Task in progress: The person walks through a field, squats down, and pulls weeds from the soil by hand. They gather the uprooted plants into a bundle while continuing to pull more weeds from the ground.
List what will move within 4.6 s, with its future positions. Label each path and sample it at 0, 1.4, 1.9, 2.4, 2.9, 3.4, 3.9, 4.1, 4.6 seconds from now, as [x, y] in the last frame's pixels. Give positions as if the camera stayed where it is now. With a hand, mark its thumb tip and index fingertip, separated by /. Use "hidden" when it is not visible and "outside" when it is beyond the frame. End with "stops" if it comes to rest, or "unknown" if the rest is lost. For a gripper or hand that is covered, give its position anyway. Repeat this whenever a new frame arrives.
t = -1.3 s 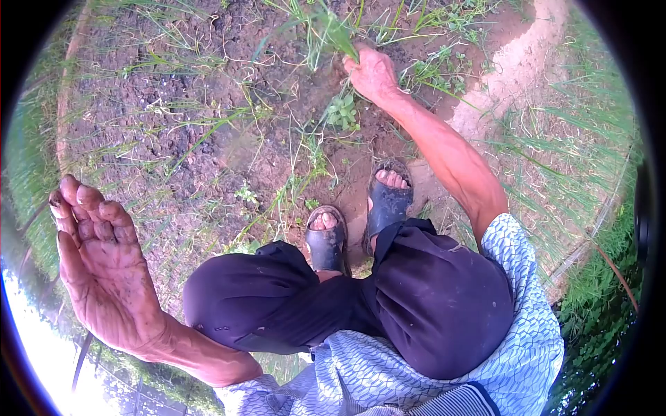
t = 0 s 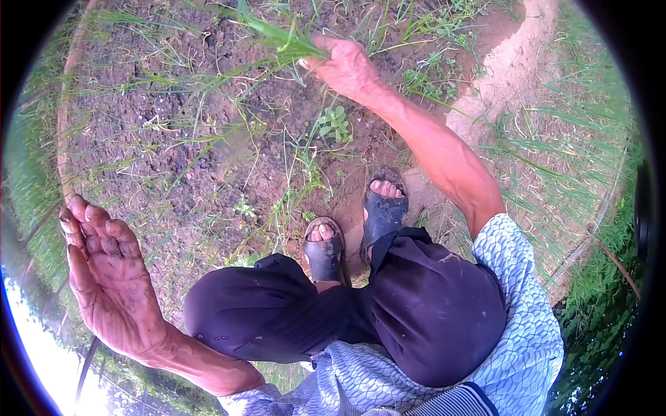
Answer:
large bundle of grassy weeds: [300, 46] [383, 31] [435, 85] [432, 97] [437, 89] [440, 94] [494, 53] [487, 53] [419, 35]
left hand: [73, 260]/[68, 211] [79, 243]/[78, 190] [78, 234]/[77, 178] [83, 212]/[88, 161] [87, 209]/[91, 159] [88, 207]/[92, 157] [91, 193]/[98, 147] [88, 195]/[95, 146] [87, 203]/[94, 154]
right hand: [315, 58]/[314, 44] [397, 38]/[402, 28] [459, 96]/[450, 77] [466, 92]/[447, 81] [473, 93]/[457, 84] [481, 96]/[462, 84] [478, 60]/[475, 62] [467, 65]/[468, 69] [435, 57]/[440, 57]

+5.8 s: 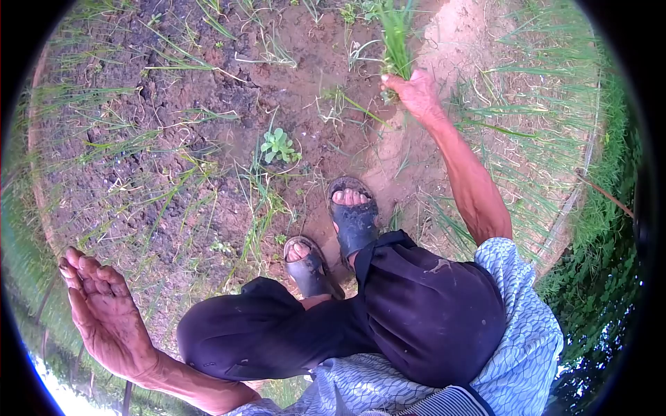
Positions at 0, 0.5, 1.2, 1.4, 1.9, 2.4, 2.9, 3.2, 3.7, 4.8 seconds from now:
large bundle of grassy weeds: [396, 54] [362, 64] [324, 79] [302, 91] [356, 133] [364, 101] [261, 170] [301, 103] [284, 138] [240, 201]
broad-leaved rosette weed: [277, 146] [277, 146] [277, 146] [277, 146] [277, 146] [277, 146] [274, 154] [308, 128] hidden hidden
left hand: [74, 298]/[64, 257] [75, 303]/[65, 263] [74, 301]/[64, 259] [75, 298]/[67, 257] [76, 313]/[65, 276] [80, 334]/[66, 299] [87, 350]/[69, 314] [75, 346]/[68, 326] [78, 363]/[78, 360] [89, 385]/[83, 374]
right hand: [382, 79]/[383, 73] [355, 92]/[353, 86] [342, 101]/[339, 89] [333, 101]/[326, 88] [379, 148]/[370, 134] [359, 139]/[357, 126] [286, 164]/[274, 153] [290, 145]/[287, 135] [304, 164]/[302, 159] [254, 179]/[249, 178]

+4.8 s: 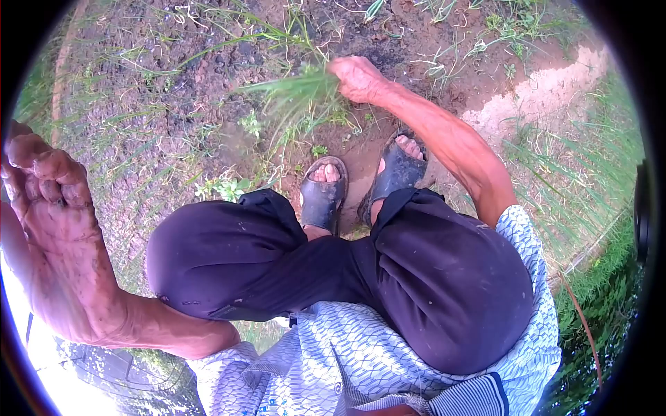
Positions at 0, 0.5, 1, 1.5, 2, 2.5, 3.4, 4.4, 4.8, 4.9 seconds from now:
large bundle of grassy weeds: [310, 89] [318, 104] [383, 32] [317, 130] [427, 33] [116, 151] [159, 175] [157, 182] [156, 185] [157, 187]
long-bladed grass tuft: [291, 40] [291, 40] [291, 40] [291, 40] [291, 40] [291, 40] [291, 40] [281, 33] [258, 38] [262, 21]
right hand: [340, 77]/[334, 74] [345, 85]/[336, 81] [361, 58]/[362, 53] [350, 117]/[337, 106] [396, 46]/[394, 41] [78, 175]/[97, 167] [348, 69]/[348, 64] [296, 49]/[300, 43] [276, 42]/[280, 34] [271, 39]/[276, 31]

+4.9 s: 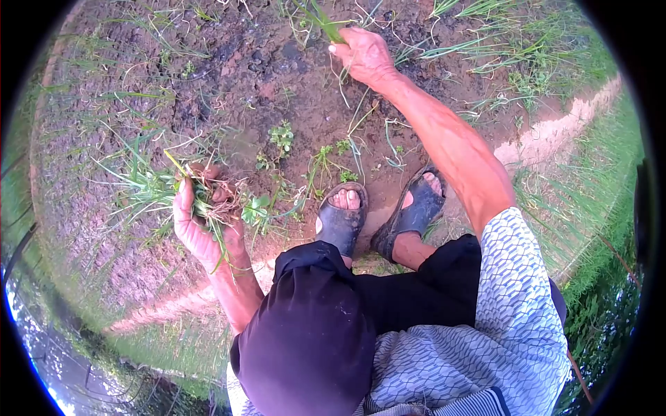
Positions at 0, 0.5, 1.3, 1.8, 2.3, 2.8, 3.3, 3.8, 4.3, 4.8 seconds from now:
large bundle of grassy weeds: [179, 193] [177, 197] [176, 214] [174, 218] [172, 231] [172, 228] [182, 227] stops
long-bladed grass tuft: [328, 27] [278, 19] [259, 100] [273, 129] [252, 175] [274, 119] [304, 135] [296, 122] [296, 148] [314, 169]
left hand: [180, 186]/[187, 172] [182, 187]/[187, 175] [176, 201]/[183, 192] [173, 205]/[180, 198] [172, 220]/[177, 213] [174, 217]/[176, 210] [182, 215]/[186, 208] [185, 217]/[189, 211] [182, 219]/[187, 213] [184, 214]/[188, 207]
right hand: [334, 50]/[340, 43] [303, 27]/[303, 20] [288, 89]/[283, 85] [309, 139]/[302, 128] [273, 167]/[270, 162] [288, 126]/[291, 115] [327, 137]/[320, 133] [313, 134]/[312, 124] [315, 144]/[312, 137] [344, 148]/[345, 146]

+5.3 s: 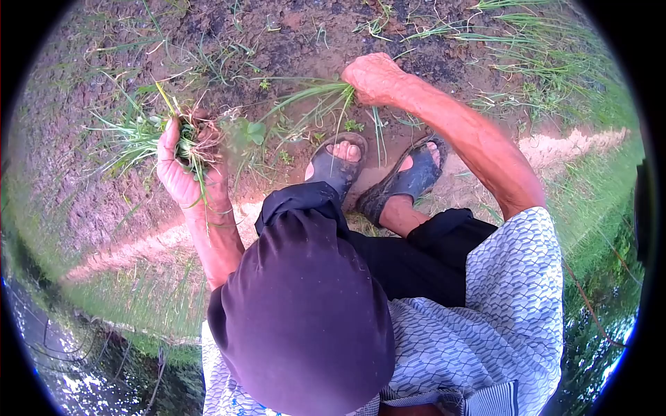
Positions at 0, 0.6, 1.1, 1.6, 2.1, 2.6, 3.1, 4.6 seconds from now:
large bundle of grassy weeds: [169, 138] [168, 145] [171, 140] [181, 106] [262, 4] [163, 71] [213, 72] outside
long-bladed grass tuft: [331, 92] [327, 108] [343, 138] [356, 15] [316, 3] hidden hidden hidden
left hand: [168, 124]/[177, 114] [167, 130]/[176, 120] [171, 128]/[181, 118] [204, 99]/[213, 89] [319, 32]/[325, 24] [172, 59]/[179, 47] [224, 66]/[226, 53] [399, 2]/outside
right hand: [365, 87]/[359, 83] [356, 99]/[354, 94] [358, 127]/[351, 124] [344, 43]/[352, 43] [363, 56]/[357, 60] [430, 115]/[423, 106] [449, 104]/[443, 94] [502, 128]/[495, 123]

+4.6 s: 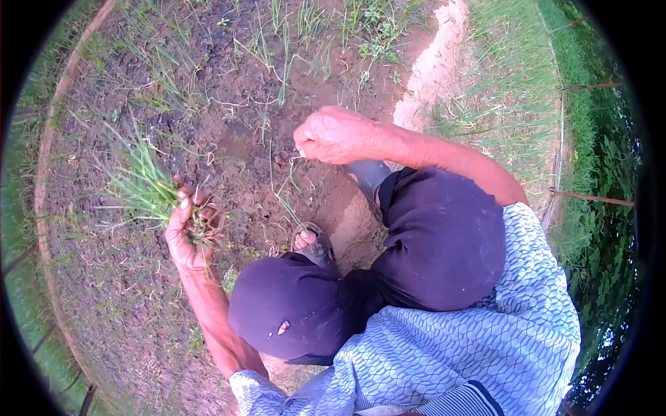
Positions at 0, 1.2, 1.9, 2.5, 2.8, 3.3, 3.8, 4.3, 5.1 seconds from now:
large bundle of grassy weeds: [169, 202] [165, 229] [177, 226] [179, 233] [183, 228] [181, 226] [181, 236] [185, 227] [184, 235]
small leafy weed sprigs: hidden [370, 49] [368, 50] [377, 48] [350, 61] [361, 53] [385, 51] [409, 51] hidden
left hand: [185, 205]/[179, 177] [183, 225]/[173, 214] [192, 221]/[186, 217] [197, 228]/[186, 218] [200, 223]/[191, 213] [198, 221]/[188, 210] [199, 229]/[187, 218] [202, 221]/[193, 212] [201, 229]/[188, 221]
right hand: [313, 147]/[312, 147] [409, 64]/[408, 64] [374, 64]/[374, 52] [375, 50]/[375, 49] [355, 66]/[353, 56] [367, 54]/[368, 52] [364, 51]/[365, 51] [406, 48]/[406, 49] [383, 41]/[384, 40]

